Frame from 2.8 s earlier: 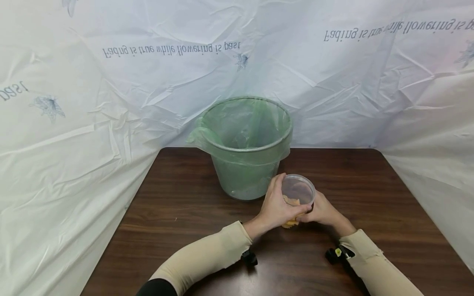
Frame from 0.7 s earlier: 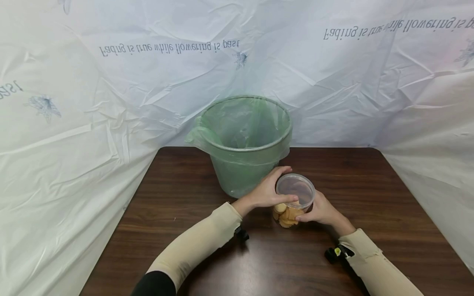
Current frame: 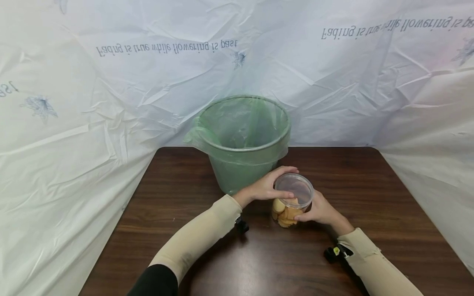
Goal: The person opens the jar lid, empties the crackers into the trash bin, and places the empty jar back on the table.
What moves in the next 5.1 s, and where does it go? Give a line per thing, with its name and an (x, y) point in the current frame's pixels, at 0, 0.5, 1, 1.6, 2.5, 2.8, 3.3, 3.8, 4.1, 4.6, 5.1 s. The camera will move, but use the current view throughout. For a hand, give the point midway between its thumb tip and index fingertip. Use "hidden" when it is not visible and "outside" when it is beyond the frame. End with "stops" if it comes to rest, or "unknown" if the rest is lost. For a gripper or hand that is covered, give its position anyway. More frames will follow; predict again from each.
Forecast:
clear round plastic jar lid: (294, 190) (294, 191) (294, 191) (294, 191) (294, 191) (294, 191) (295, 189) (292, 188) (289, 189) (283, 191) (281, 192)
left hand: (298, 184) (297, 185) (295, 187) (296, 189) (296, 188) (297, 188) (297, 186) (294, 186) (291, 186) (286, 190) (282, 191)

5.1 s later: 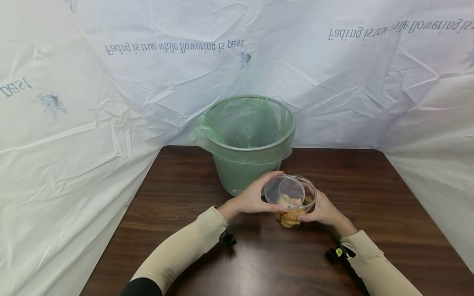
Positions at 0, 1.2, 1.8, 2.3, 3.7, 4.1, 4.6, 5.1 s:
clear round plastic jar lid: (284, 192) (274, 197) (270, 199) (268, 201) (259, 207) (258, 210) stops
left hand: (286, 191) (275, 196) (272, 199) (268, 201) (260, 206) (259, 209) stops

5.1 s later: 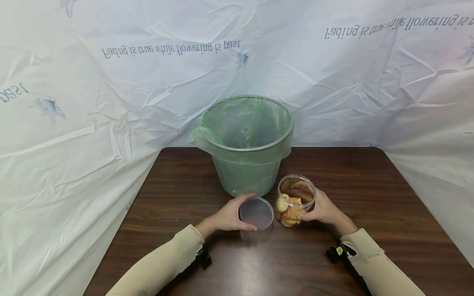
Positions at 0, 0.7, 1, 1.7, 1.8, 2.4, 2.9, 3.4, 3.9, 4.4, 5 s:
clear round plastic jar lid: (256, 214) (256, 216) (255, 217) (255, 218) (255, 219) (255, 221) stops
left hand: (258, 213) (258, 216) (258, 217) (257, 218) (257, 218) (257, 220) stops

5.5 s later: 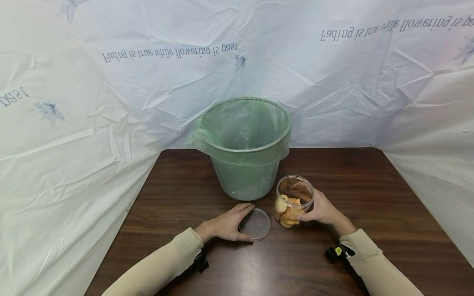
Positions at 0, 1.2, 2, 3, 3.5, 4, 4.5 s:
left hand: (256, 223) (253, 214) (254, 208) (250, 201) (248, 198) (243, 191) (234, 184)
right hand: (298, 202) (299, 201) (306, 190) (308, 184) (306, 187) (304, 188) (303, 191)

